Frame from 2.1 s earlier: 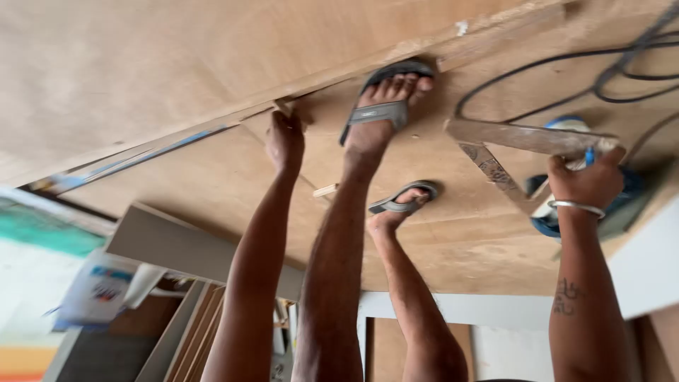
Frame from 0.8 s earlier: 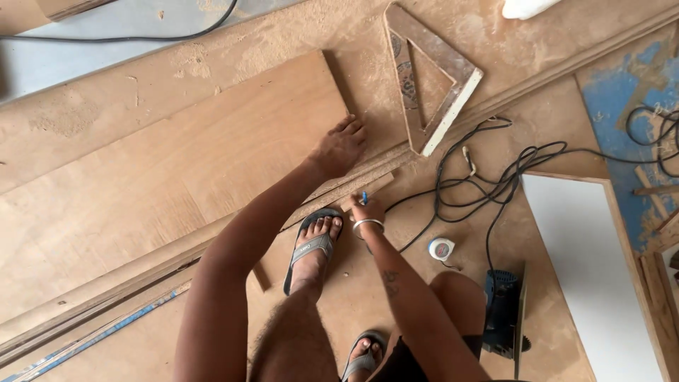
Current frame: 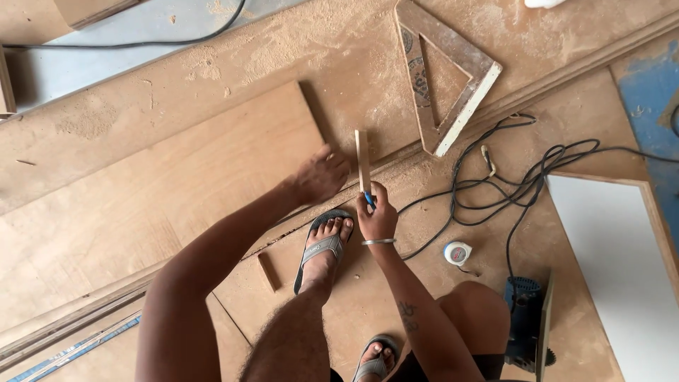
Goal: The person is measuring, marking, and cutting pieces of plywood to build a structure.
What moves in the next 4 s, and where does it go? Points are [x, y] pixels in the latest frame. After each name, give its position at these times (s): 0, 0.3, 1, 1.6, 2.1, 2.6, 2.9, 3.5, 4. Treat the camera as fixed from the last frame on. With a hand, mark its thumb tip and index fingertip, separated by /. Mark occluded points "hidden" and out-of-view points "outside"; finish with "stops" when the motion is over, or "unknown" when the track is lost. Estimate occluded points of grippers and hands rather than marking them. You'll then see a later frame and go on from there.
wooden triangle square with white edge: [443, 76] [443, 76] [443, 76] [443, 76] [443, 76] [443, 76] [443, 76] [394, 118] [216, 213]
long plywood plank: [164, 202] [165, 212] [154, 209] [160, 200] [146, 199] [169, 190] [158, 178] [115, 191] [114, 222]
blue pen: [368, 198] [371, 194] [361, 186] [351, 178] [340, 200] [391, 191] [393, 208] stops
narrow wooden stick: [363, 164] [365, 158] [333, 183] [313, 165] hidden hidden hidden hidden hidden
left hand: [340, 184]/[340, 175] [326, 206]/[335, 183] [326, 215]/[326, 200] [321, 203]/[325, 195] [319, 185]/[318, 176] [312, 190]/[320, 173] [309, 183]/[318, 165] [300, 191]/[300, 172] [259, 200]/[236, 180]
right hand: [360, 193]/[372, 183] [357, 193]/[373, 180] [327, 187]/[328, 174] [303, 171]/[311, 150] [339, 200]/[348, 179] [394, 195]/[398, 187] [415, 182]/[431, 180] [431, 147]/[440, 129] [293, 241]/[294, 232]

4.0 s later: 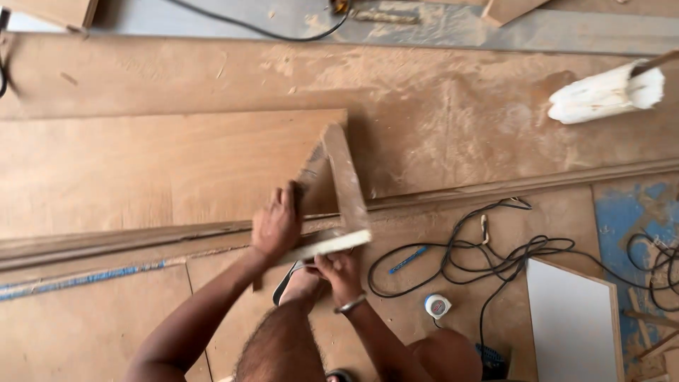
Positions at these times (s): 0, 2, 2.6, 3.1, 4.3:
wooden triangle square with white edge: [329, 202] [304, 189] [304, 187] [308, 181] [319, 185]
blue circular saw with green base plate: [491, 363] [491, 363] [491, 363] [491, 363] [521, 371]
left hand: [300, 209]/[286, 183] [280, 178]/[273, 158] [297, 158]/[285, 134] [308, 139]/[298, 110] [308, 149]/[300, 123]
right hand: [316, 259]/[316, 250] outside/[551, 378] unknown

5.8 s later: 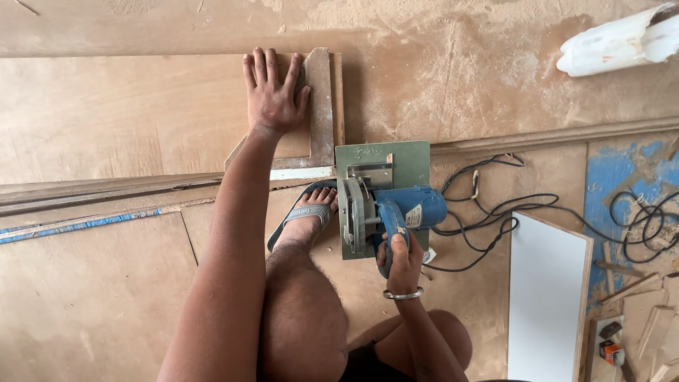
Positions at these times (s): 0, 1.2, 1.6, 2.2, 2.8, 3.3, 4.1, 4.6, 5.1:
wooden triangle square with white edge: [299, 129] [296, 128] [294, 128] [297, 128] [295, 124] [291, 120] [291, 115] [294, 112] [298, 103]
blue circular saw with green base plate: [388, 204] [383, 169] [385, 159] [386, 140] [386, 110] [387, 78] [382, 2] [448, 3] [503, 65]
left hand: [307, 85]/[295, 51] [304, 85]/[293, 51] [303, 85]/[294, 50] [302, 84]/[294, 49] [301, 81]/[291, 45] [299, 80]/[290, 43] [299, 78]/[288, 40] [300, 73]/[293, 35] [300, 62]/[293, 22]
right hand: [399, 235]/[386, 237] [393, 200]/[379, 207] [392, 191]/[377, 197] [391, 170]/[376, 178] [390, 140]/[376, 149] [389, 109]/[374, 121] [391, 37]/[373, 59] [458, 49]/[441, 51] [469, 107]/[465, 99]

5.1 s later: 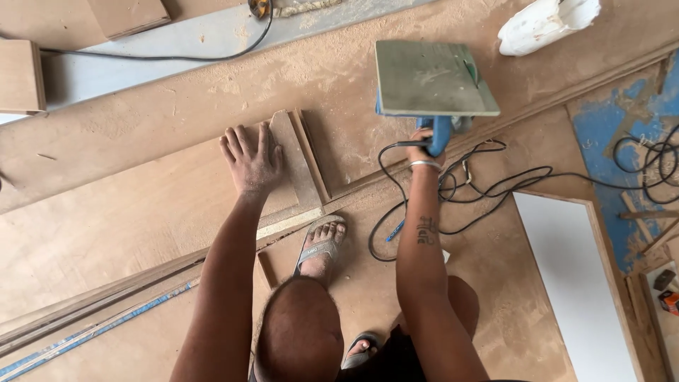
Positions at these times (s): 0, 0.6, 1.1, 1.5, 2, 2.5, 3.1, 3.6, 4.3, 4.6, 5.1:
wooden triangle square with white edge: [286, 180] [284, 177] [283, 175] [282, 174] [275, 180] [278, 190] [295, 170] [291, 220] [272, 9] outside [281, 4]
long plywood plank: [154, 218] [154, 218] [154, 218] [154, 218] [154, 218] [154, 218] [154, 218] [154, 218] [154, 218] [154, 218] [182, 212]
blue circular saw with green base plate: [435, 93] [458, 82] stops
thin plywood offcut strip: [311, 155] [307, 152] [301, 150] [310, 146] [541, 225] hidden hidden hidden hidden hidden hidden
left hand: [277, 148]/[261, 122] [276, 142]/[259, 116] [273, 138]/[258, 112] [272, 141]/[255, 114] [273, 144]/[256, 117] [270, 164]/[256, 139] [290, 235]/[293, 210] [312, 269]/[302, 238] [295, 65]/[286, 42] [294, 82]/[284, 58] [250, 111]/[236, 122]
right hand: [441, 127]/[433, 122] [328, 183]/[336, 181] [326, 177]/[329, 179] [335, 176]/[336, 174] [550, 239]/[544, 237] [419, 261]/[414, 255] [406, 239]/[421, 211] [388, 234]/[418, 193] [389, 230]/[422, 190] stops

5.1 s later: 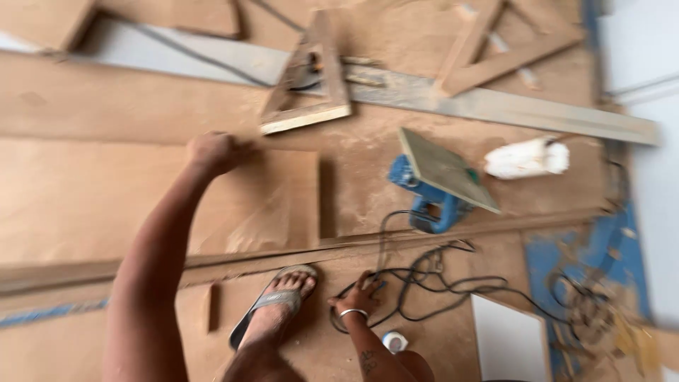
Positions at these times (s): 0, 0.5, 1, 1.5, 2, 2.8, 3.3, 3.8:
long plywood plank: [159, 202] [209, 207] [233, 227] [99, 229] [46, 263] [113, 248] [180, 259] [190, 266]
left hand: [253, 145]/[233, 150] [251, 138]/[241, 161] [240, 162]/[221, 192] [210, 187]/[206, 195] [210, 215]/[209, 228] [238, 225]/[239, 233] [241, 237]/[240, 242] [220, 288]/[191, 276]
right hand: [331, 300]/[373, 270] [330, 302]/[374, 273] [331, 295]/[373, 267] [332, 306]/[368, 275] [341, 300]/[380, 269] [339, 291]/[376, 265] [370, 267]/[375, 258] [295, 251]/[291, 238]

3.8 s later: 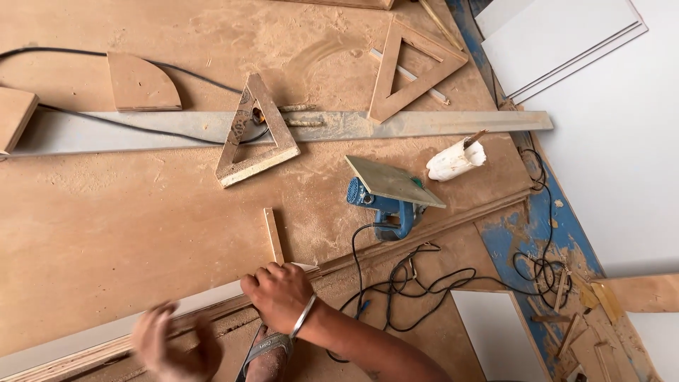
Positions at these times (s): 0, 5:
long plywood plank: [159, 329] [130, 362]
left hand: [195, 337]/[164, 331] [176, 295]/[149, 313]
right hand: [263, 288]/[257, 276] [371, 360]/[348, 344]

